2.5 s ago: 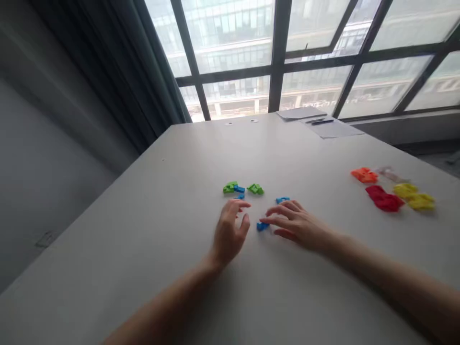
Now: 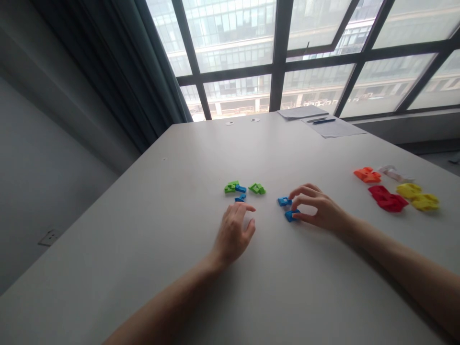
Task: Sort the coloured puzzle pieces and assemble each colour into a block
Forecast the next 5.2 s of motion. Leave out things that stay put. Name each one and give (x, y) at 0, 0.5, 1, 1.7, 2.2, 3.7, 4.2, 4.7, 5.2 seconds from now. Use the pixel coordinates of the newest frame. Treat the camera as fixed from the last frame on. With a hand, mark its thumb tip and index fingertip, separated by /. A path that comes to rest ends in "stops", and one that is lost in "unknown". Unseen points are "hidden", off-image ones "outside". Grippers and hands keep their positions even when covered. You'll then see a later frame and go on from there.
blue puzzle piece with square hole: (292, 216) (286, 207) stops
blue arrow-shaped puzzle piece: (241, 198) (241, 198) (241, 198) (241, 198) (241, 198) (246, 205) (267, 222) (270, 226) (272, 220)
left hand: (250, 220)/(255, 213) (251, 220)/(256, 213) (250, 220)/(255, 214) (251, 220)/(256, 214) (251, 220)/(256, 213) (246, 213)/(246, 203) (262, 230)/(270, 212) (264, 234)/(275, 217) (264, 233)/(270, 214)
right hand: (294, 215)/(294, 213) (287, 207)/(288, 203) (289, 209)/(290, 209) (287, 212)/(281, 198) (285, 212)/(280, 200) (290, 208)/(281, 201) (279, 226)/(272, 217) (280, 227)/(275, 223) (282, 222)/(280, 219)

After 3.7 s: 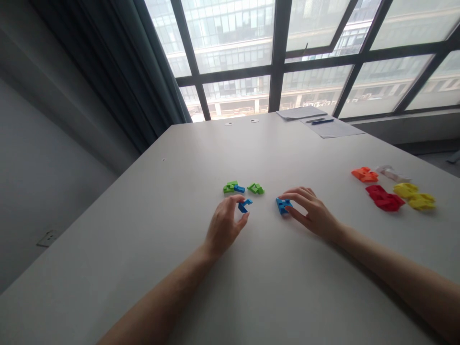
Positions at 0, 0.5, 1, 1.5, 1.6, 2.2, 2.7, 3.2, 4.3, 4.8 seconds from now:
blue arrow-shaped puzzle piece: (244, 205) (265, 221) (268, 225) (270, 219) (274, 211) (267, 226) (262, 223) (262, 223) hidden hidden
blue bar-shaped puzzle piece: (239, 189) (239, 189) (239, 189) (239, 189) (239, 189) (239, 189) (239, 189) (245, 187) (289, 215) (288, 215)
left hand: (245, 213)/(244, 202) (260, 229)/(268, 211) (262, 233)/(272, 217) (262, 232)/(268, 213) (261, 231)/(267, 212) (265, 233)/(267, 222) (254, 217)/(255, 209) (242, 188)/(242, 186) (286, 226)/(279, 207) (281, 224)/(284, 221)
right hand: (288, 208)/(279, 200) (277, 225)/(270, 216) (278, 226)/(273, 222) (280, 221)/(277, 218) (283, 214)/(281, 211) (275, 229)/(275, 225) (287, 200)/(282, 197) (296, 190)/(290, 188) (296, 217)/(296, 215) (295, 217)/(296, 214)

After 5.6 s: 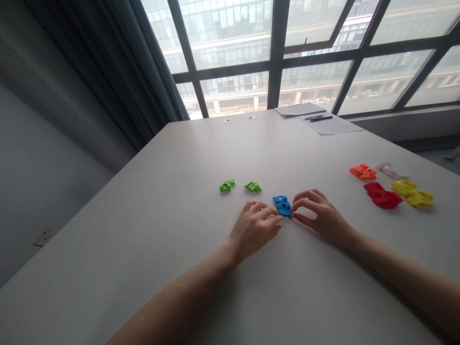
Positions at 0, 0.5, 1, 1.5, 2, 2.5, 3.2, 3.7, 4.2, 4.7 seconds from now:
blue arrow-shaped puzzle piece: hidden hidden (260, 223) (278, 225) (282, 230) (283, 228) (285, 218) (282, 225) (284, 221) (280, 217)
left hand: (280, 225)/(283, 220) (273, 213)/(265, 215) (259, 236)/(254, 218) (280, 238)/(271, 221) (285, 239)/(275, 225) (284, 238)/(278, 224) (281, 229)/(278, 214) (280, 233)/(276, 220) (280, 232)/(276, 226) (279, 230)/(272, 219)
right hand: (293, 213)/(293, 213) (295, 211)/(293, 210) (297, 208)/(294, 207) (292, 227)/(289, 222) (291, 228)/(288, 226) (292, 227)/(289, 225) (294, 219)/(291, 217) (292, 225)/(291, 223) (293, 221)/(292, 219) (289, 219)/(290, 215)

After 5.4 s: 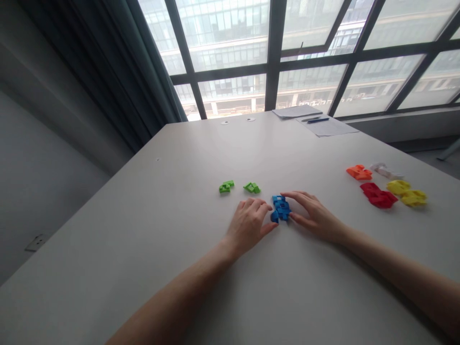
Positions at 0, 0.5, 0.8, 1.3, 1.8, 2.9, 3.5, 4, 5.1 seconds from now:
blue puzzle piece with square hole: (281, 206) (283, 208) (283, 208) (283, 207) (282, 207) (281, 207) (281, 208) (281, 208) (298, 212)
blue notched puzzle piece: (278, 199) (278, 201) (280, 201) (280, 200) (279, 200) (278, 200) (278, 201) (278, 201) (294, 204)
blue arrow-shaped puzzle piece: (278, 217) (280, 218) (280, 219) (278, 218) (278, 218) (279, 220) (279, 220) (279, 220) (297, 225)
blue bar-shaped puzzle piece: (284, 213) (287, 215) (287, 216) (285, 215) (285, 215) (285, 213) (285, 215) (285, 215) (302, 220)
left hand: (275, 225)/(272, 212) (278, 228)/(276, 210) (278, 228)/(279, 203) (273, 223)/(277, 204) (274, 224)/(278, 205) (274, 218)/(269, 201) (237, 226)/(245, 219) (232, 229)/(241, 221) (232, 229)/(241, 220)
right hand: (291, 212)/(280, 197) (296, 214)/(282, 199) (295, 214)/(282, 200) (294, 208)/(287, 200) (295, 207)/(287, 201) (286, 221)/(280, 196) (298, 206)/(299, 213) (292, 206)/(289, 202) (298, 225)/(287, 199)

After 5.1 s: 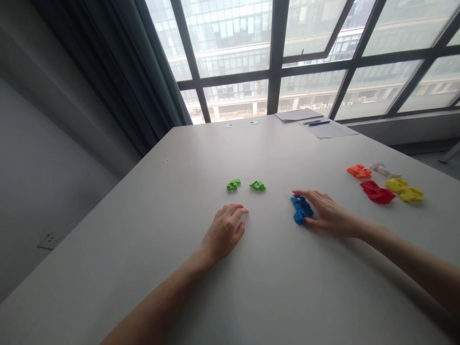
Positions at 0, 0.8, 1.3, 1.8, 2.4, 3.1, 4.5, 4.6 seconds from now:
blue puzzle piece with square hole: (302, 206) hidden hidden (433, 211) stops
blue notched puzzle piece: (298, 199) hidden hidden hidden (426, 207) stops
blue arrow-shaped puzzle piece: (301, 218) hidden hidden (439, 229) stops
blue bar-shaped puzzle piece: (306, 213) hidden hidden hidden (442, 219) stops
green bar-shaped puzzle piece: (259, 187) (259, 187) (259, 187) (259, 187) (259, 187) (259, 187) (269, 190) (269, 190)
left hand: (241, 222)/(249, 214) (241, 222)/(249, 214) (241, 222)/(249, 214) (241, 222)/(248, 213) (240, 222)/(248, 213) (241, 221)/(249, 212) (245, 217)/(254, 209) (249, 212)/(255, 204)

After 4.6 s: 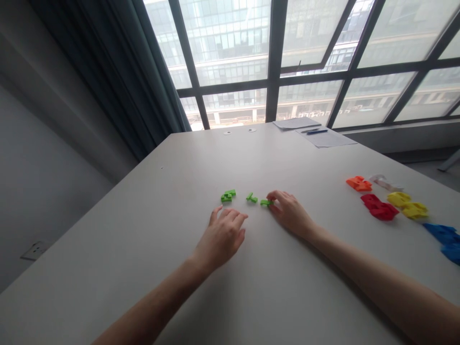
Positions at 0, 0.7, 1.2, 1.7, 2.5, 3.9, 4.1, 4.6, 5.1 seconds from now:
green bar-shaped puzzle piece: (265, 203) (254, 216) (254, 218) (257, 218) (258, 221) (257, 228) (258, 229) (255, 224) (251, 213)
green puzzle piece with square hole: (227, 197) (227, 197) (227, 197) (227, 197) (230, 199) (258, 209) (264, 202) (262, 208) (259, 212)
left hand: (242, 229)/(250, 219) (253, 221)/(251, 214) (255, 221)/(251, 219) (254, 224)/(254, 219) (230, 207)/(227, 198) (252, 219)/(248, 209) (256, 228)/(256, 218) (253, 224)/(250, 220) (249, 215)/(244, 215)
right hand: (272, 205)/(267, 202) (260, 217)/(257, 215) (258, 220)/(259, 213) (260, 217)/(258, 214) (260, 217)/(257, 216) (261, 214)/(260, 208) (267, 206)/(266, 202) (265, 212)/(264, 206) (263, 218)/(261, 211)

